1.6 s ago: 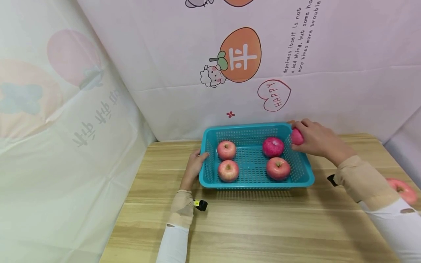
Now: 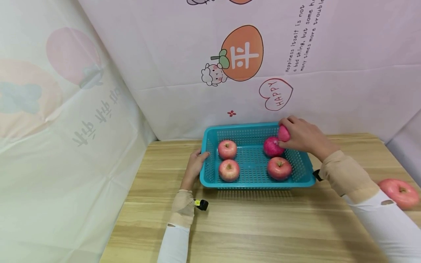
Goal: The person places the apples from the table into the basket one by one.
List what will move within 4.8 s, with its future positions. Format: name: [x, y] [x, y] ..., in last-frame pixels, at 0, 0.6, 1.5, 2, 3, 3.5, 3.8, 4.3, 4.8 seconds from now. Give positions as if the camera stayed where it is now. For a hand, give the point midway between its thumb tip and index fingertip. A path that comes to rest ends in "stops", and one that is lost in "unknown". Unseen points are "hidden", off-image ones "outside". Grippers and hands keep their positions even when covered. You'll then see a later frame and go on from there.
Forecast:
pink-red apple: [286, 133] [279, 133] [267, 134] [259, 136] [250, 141] [249, 143] [248, 143] stops
right hand: [282, 135] [275, 135] [264, 136] [256, 139] [247, 143] [246, 145] [245, 145] [245, 146] [245, 150]

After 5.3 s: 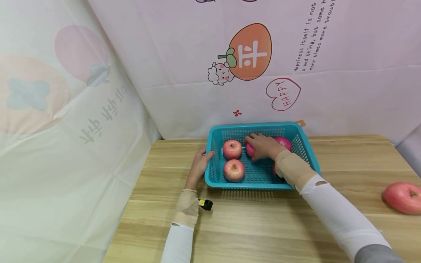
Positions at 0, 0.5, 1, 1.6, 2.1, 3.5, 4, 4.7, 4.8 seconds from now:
right hand: [251, 151] [252, 153] [252, 152] [252, 150] [256, 149] [279, 146] [286, 147] [297, 147] [299, 147]

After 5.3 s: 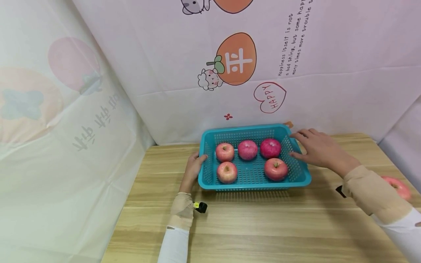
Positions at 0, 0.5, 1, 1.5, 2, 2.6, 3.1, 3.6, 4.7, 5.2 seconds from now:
right hand: [295, 146] [300, 147] [308, 148] [313, 150] [321, 154] [331, 158] [340, 161] [349, 165] [364, 172] [374, 177]

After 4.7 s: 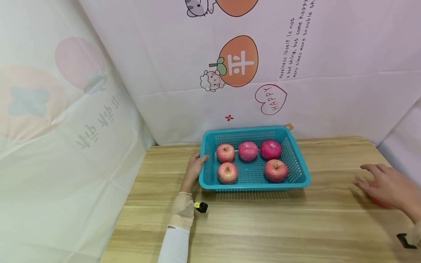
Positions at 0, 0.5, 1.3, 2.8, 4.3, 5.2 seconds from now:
light red apple: [384, 194] [384, 194] [383, 190] [378, 187] [367, 179] [360, 173]
right hand: [363, 174] [373, 179] [375, 189] [376, 189] [366, 182] [361, 177]

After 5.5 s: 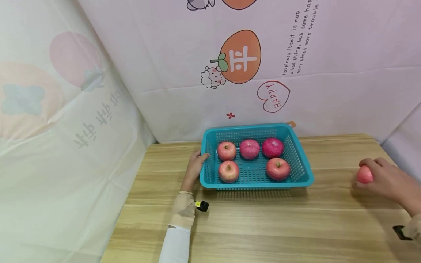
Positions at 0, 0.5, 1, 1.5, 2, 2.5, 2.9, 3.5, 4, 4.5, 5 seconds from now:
light red apple: [371, 175] [368, 173] [364, 170] [360, 167] [356, 166] [351, 165] [348, 164] [341, 162] [336, 160] [331, 157] [327, 155]
right hand: [364, 175] [362, 173] [359, 170] [354, 167] [350, 167] [345, 165] [341, 163] [335, 162] [329, 161] [324, 158] [319, 157]

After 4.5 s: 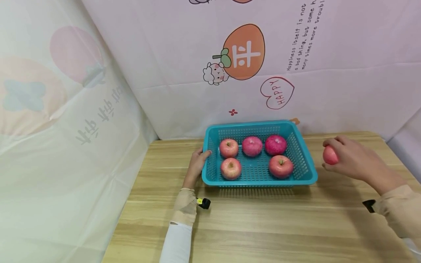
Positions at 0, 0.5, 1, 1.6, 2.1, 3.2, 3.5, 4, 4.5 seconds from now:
light red apple: [335, 156] [331, 153] [324, 151] [314, 148] [304, 146] [285, 145] [281, 147] [272, 150] [265, 150]
right hand: [328, 156] [323, 155] [316, 153] [306, 149] [297, 147] [279, 148] [276, 149] [268, 153] [261, 154]

